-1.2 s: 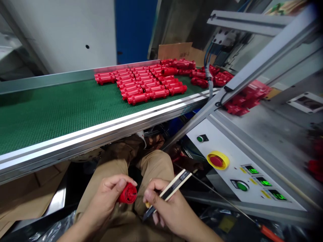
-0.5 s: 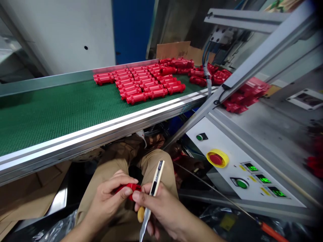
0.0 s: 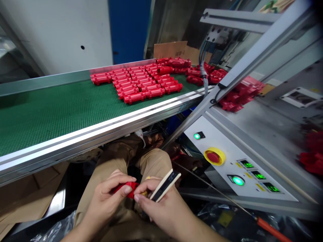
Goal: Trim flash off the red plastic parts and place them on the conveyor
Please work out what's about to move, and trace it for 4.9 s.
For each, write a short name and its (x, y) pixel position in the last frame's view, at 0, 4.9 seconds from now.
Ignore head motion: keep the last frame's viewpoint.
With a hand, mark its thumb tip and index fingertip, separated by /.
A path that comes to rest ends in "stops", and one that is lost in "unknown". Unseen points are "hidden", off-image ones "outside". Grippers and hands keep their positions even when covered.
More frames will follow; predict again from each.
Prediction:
right hand: (136, 196)/(135, 199) (227, 107)/(220, 106)

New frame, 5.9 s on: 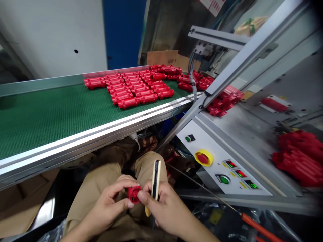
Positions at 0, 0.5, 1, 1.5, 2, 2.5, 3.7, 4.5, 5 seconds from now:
red plastic cylindrical part: (134, 194) (125, 182) (126, 183) (127, 184) (128, 184) (127, 185) (128, 185) (178, 155) (181, 156)
cream and black utility knife: (155, 188) (170, 216) (159, 220) (155, 222) (160, 219) (155, 221) (160, 217) (240, 192) (234, 188)
left hand: (133, 201)/(139, 189) (123, 179)/(127, 167) (124, 176)/(123, 165) (125, 176)/(126, 166) (126, 176)/(128, 166) (127, 176)/(128, 167) (127, 177)/(129, 166) (181, 159)/(182, 146) (187, 152)/(183, 143)
right hand: (137, 192)/(144, 204) (148, 197)/(142, 194) (145, 216)/(139, 206) (146, 213)/(142, 212) (147, 216)/(140, 209) (145, 219)/(139, 213) (145, 214)/(140, 209) (227, 182)/(226, 178) (223, 183)/(218, 182)

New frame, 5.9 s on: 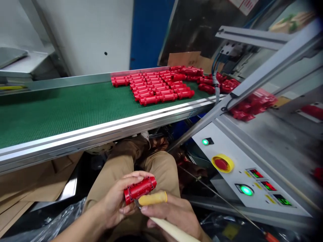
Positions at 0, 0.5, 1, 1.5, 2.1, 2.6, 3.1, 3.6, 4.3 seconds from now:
red plastic cylindrical part: (140, 190) (142, 189) (143, 188) (139, 176) (135, 176) (133, 178) (134, 177) (136, 180) (135, 181)
cream and black utility knife: (169, 227) (167, 224) (160, 224) (180, 209) (167, 210) (166, 211) (158, 217) (191, 203) (191, 209)
left hand: (143, 178)/(151, 178) (145, 179)/(154, 179) (145, 178)/(153, 178) (138, 167)/(137, 161) (139, 175)/(124, 169) (133, 177)/(124, 172) (134, 172)/(126, 167) (133, 177)/(127, 166) (134, 177)/(128, 167)
right hand: (148, 226)/(142, 214) (149, 224)/(144, 213) (146, 224)/(138, 211) (165, 203)/(161, 193) (156, 202)/(151, 193) (157, 204)/(152, 194) (151, 206)/(141, 197) (162, 190)/(158, 189) (157, 193)/(154, 191)

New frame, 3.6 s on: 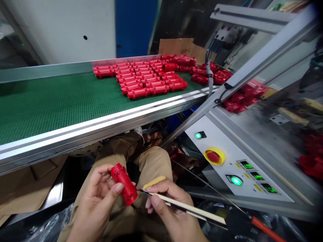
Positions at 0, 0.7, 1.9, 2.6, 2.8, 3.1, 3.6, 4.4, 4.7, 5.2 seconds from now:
red plastic cylindrical part: (124, 184) (123, 186) (123, 188) (129, 192) (130, 192) (130, 193) (130, 193) (132, 198) (132, 198) (128, 195)
cream and black utility knife: (184, 208) (185, 215) (169, 208) (164, 215) (164, 215) (163, 215) (162, 216) (180, 216) (178, 216) (176, 219)
left hand: (121, 181)/(115, 169) (122, 182)/(115, 171) (125, 188)/(116, 178) (127, 187)/(123, 186) (129, 188)/(125, 185) (128, 190)/(125, 188) (130, 190)/(125, 188) (132, 192)/(128, 186) (132, 192)/(129, 186) (128, 189)/(123, 184)
right hand: (152, 195)/(148, 195) (148, 198)/(145, 196) (148, 186)/(144, 192) (142, 200)/(136, 189) (143, 200)/(137, 188) (143, 200)/(137, 188) (144, 199)/(136, 190) (145, 199)/(141, 190) (146, 198)/(141, 189) (146, 200)/(140, 195)

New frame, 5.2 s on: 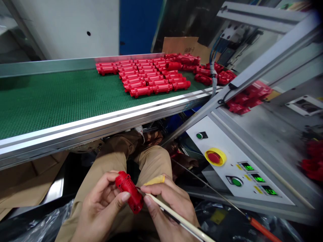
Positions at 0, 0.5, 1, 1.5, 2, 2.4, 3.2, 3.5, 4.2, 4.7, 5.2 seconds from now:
red plastic cylindrical part: (129, 192) (130, 194) (129, 192) (130, 193) (131, 195) (137, 187) (136, 191) (135, 191) (130, 191) (139, 195) (131, 186)
cream and black utility knife: (178, 218) (163, 218) (156, 217) (162, 216) (203, 196) (172, 214) (169, 219) (169, 218) (155, 221) (190, 199) (195, 186)
left hand: (129, 187)/(124, 181) (129, 189)/(126, 184) (131, 190)/(126, 184) (129, 190)/(126, 183) (130, 186)/(127, 170) (127, 183)/(131, 176) (132, 189)/(132, 183) (129, 188)/(128, 183) (132, 189)/(129, 185) (126, 185)/(127, 181) (122, 188)/(119, 176)
right hand: (147, 198)/(142, 193) (143, 207)/(138, 195) (140, 206)/(135, 194) (146, 205)/(142, 194) (189, 200)/(179, 189) (148, 202)/(143, 188) (147, 203)/(139, 195) (148, 205)/(142, 196) (141, 203)/(135, 198) (169, 193)/(161, 185) (163, 179)/(160, 184)

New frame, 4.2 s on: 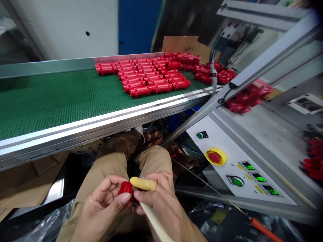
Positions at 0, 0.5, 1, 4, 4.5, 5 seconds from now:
red plastic cylindrical part: (129, 192) (139, 195) (131, 187) hidden (109, 72) (109, 72)
cream and black utility knife: (154, 222) (190, 199) (195, 186) hidden (191, 176) (183, 189)
red plastic cylindrical part: (174, 65) (174, 65) (174, 65) (177, 51) (145, 174) (139, 178)
left hand: (131, 190)/(129, 185) (126, 185)/(127, 182) (121, 189)/(118, 177) (188, 47)/(182, 50) unknown
right hand: (141, 204)/(135, 199) (168, 194)/(161, 185) (163, 180)/(160, 184) unknown

